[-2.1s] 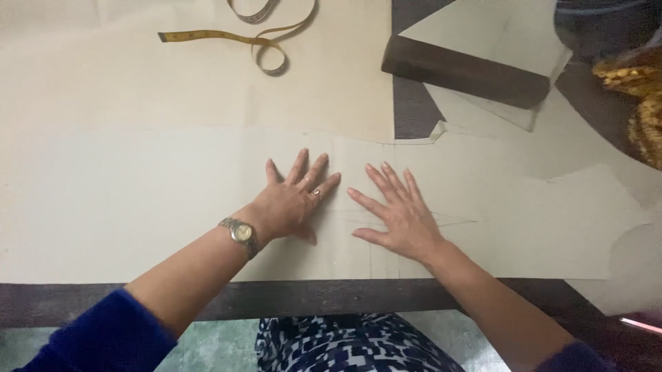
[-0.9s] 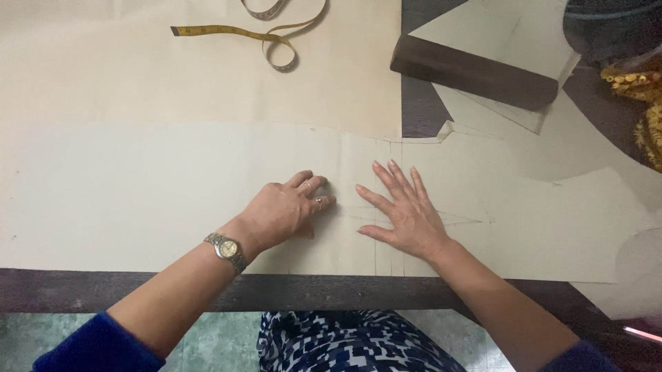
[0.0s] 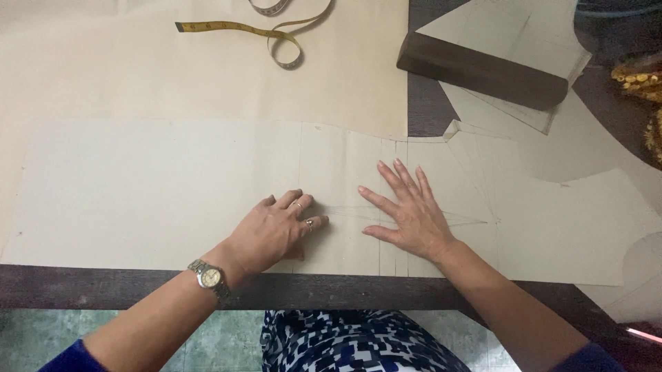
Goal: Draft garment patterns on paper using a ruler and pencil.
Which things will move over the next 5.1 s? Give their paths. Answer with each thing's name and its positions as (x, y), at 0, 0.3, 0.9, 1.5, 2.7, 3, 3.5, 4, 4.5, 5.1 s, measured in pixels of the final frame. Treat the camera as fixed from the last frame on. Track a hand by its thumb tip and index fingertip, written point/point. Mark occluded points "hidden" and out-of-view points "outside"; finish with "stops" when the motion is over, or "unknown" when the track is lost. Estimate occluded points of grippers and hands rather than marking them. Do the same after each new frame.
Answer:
dark wooden block: (482, 71) (482, 71) (482, 71) (482, 71) (482, 71) (482, 71) (482, 71) (491, 76) (431, 213) (432, 208)
left hand: (298, 256)/(317, 222) (299, 262)/(318, 227) (304, 240)/(314, 227) (316, 247)/(348, 193) (350, 192)/(387, 164) (372, 200)/(386, 161) (343, 183)/(386, 160) (340, 190)/(386, 161) (326, 233)/(387, 158) (336, 209)/(384, 162)
right hand: (362, 232)/(358, 189) (362, 233)/(356, 189) (362, 234)/(357, 189) (363, 235)/(358, 189) (377, 205)/(370, 177) (379, 212)/(371, 184) (453, 96)/(472, 56) (484, 100)/(488, 61) (431, 233)/(416, 197) (423, 230)/(410, 195)

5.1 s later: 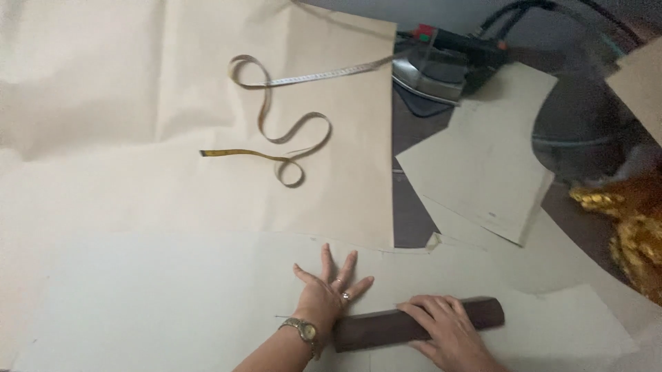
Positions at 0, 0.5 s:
left hand: (326, 329)/(371, 280) (315, 355)/(331, 282)
right hand: (412, 345)/(398, 308) (386, 304)/(380, 283)

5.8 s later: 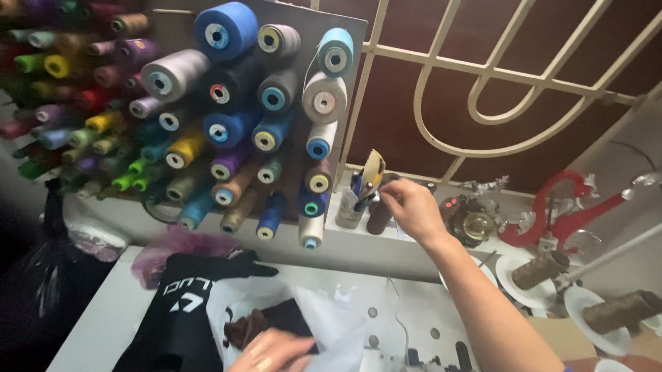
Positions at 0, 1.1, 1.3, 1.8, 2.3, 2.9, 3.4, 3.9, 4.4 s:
pinkish-brown pencil: hidden hidden hidden (372, 157) (391, 248) (395, 234) hidden hidden hidden
left hand: (310, 357)/(315, 339) (351, 292)/(351, 265) (349, 295)/(350, 267) (348, 291)/(342, 259) (380, 272)/(386, 288) (351, 210)/(359, 196) (348, 208)/(349, 199) (346, 193)/(350, 193) (376, 203)/(373, 195)
right hand: (382, 195)/(380, 195) (359, 190)/(363, 189) (362, 185)/(357, 185) (387, 141)/(385, 142) (425, 222)/(414, 209) (390, 214)/(393, 237) (382, 226)/(377, 230) (378, 225)/(371, 227) (365, 218)/(364, 211)

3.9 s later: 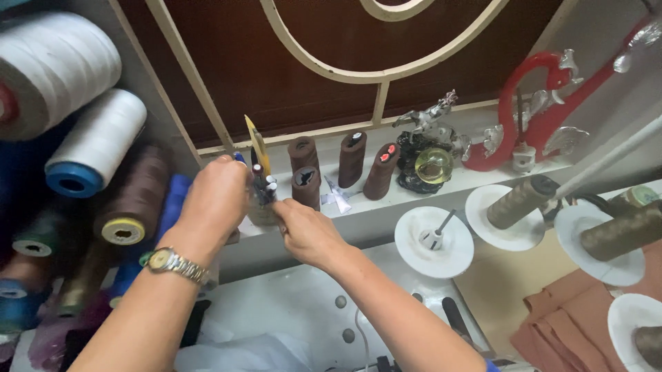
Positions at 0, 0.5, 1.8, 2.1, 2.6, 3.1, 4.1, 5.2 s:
green pencil sharpener: hidden hidden hidden hidden hidden hidden (259, 236) (269, 253)
small clear plastic packet: hidden (271, 198) (286, 200) (276, 213) (274, 207) (278, 201) (265, 194) (249, 194)
left hand: (236, 194)/(244, 189) (267, 205)/(263, 191) (248, 189)/(252, 193) (248, 196)/(254, 195) (251, 207)/(251, 195) (256, 211)/(257, 201) (246, 242)/(249, 207) (250, 251)/(252, 229)
right hand: (291, 224)/(282, 232) (263, 228)/(260, 216) (280, 221)/(286, 219) (273, 232)/(280, 226) (260, 223)/(269, 220) (264, 208)/(268, 202) (261, 199)/(263, 198) (267, 204)/(266, 200)

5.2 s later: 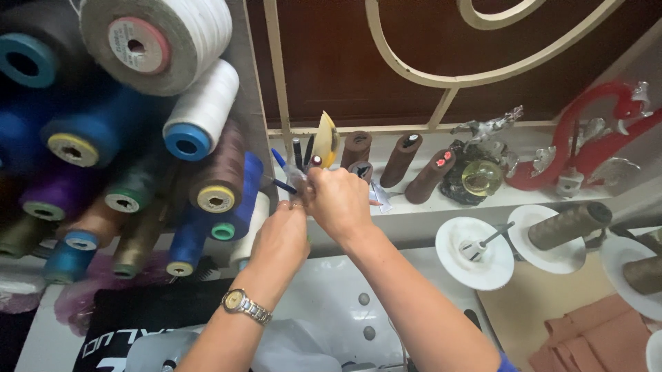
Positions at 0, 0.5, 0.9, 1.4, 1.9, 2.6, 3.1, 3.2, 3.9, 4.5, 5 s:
pinkish-brown pencil: hidden (375, 209) (373, 210) (381, 209) (402, 249) outside outside hidden hidden outside outside
green pencil sharpener: (308, 241) (320, 236) (317, 248) (319, 248) (319, 249) outside outside outside outside outside outside
left hand: (292, 236)/(294, 215) (303, 231)/(279, 185) (302, 239)/(285, 191) (305, 238)/(292, 190) (304, 239)/(293, 198) outside outside outside outside outside outside
right hand: (315, 192)/(314, 188) (323, 196)/(325, 202) (322, 199)/(319, 200) (332, 194)/(324, 190) (329, 185)/(325, 177) (582, 340)/outside unknown

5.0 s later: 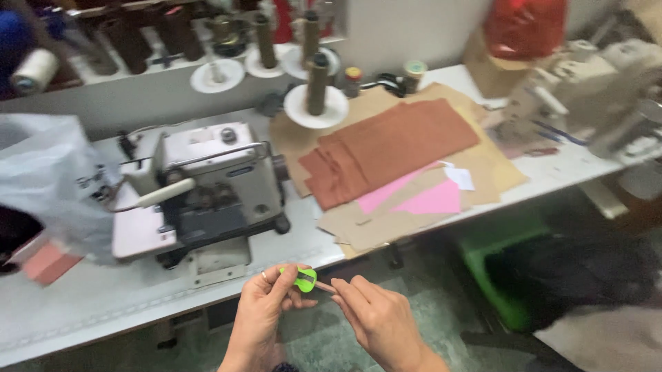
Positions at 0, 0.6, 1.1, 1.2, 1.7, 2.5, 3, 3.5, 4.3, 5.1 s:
pinkish-brown pencil: (330, 289) (208, 265) (191, 261) (189, 257) (203, 267) (207, 257) (199, 246) (206, 253) (211, 251) (211, 246)
green pencil sharpener: (302, 279) (183, 261) (171, 260) (174, 258) (185, 266) (187, 256) (187, 250) (191, 253) (191, 248) (193, 244)
left hand: (294, 264)/(312, 273) (175, 251)/(189, 257) (166, 250)/(174, 261) (168, 249)/(178, 258) (179, 260)/(192, 261) (181, 250)/(197, 248) (180, 243)/(197, 245) (184, 247)/(201, 246) (184, 241)/(201, 241) (187, 236)/(203, 239)
right hand: (338, 298)/(334, 283) (209, 270)/(210, 269) (195, 266)/(191, 253) (200, 254)/(193, 248) (199, 264)/(201, 285) (205, 259)/(202, 263) (207, 247)/(204, 240) (204, 251)/(206, 270) (207, 251)/(207, 267) (208, 249)/(205, 252)

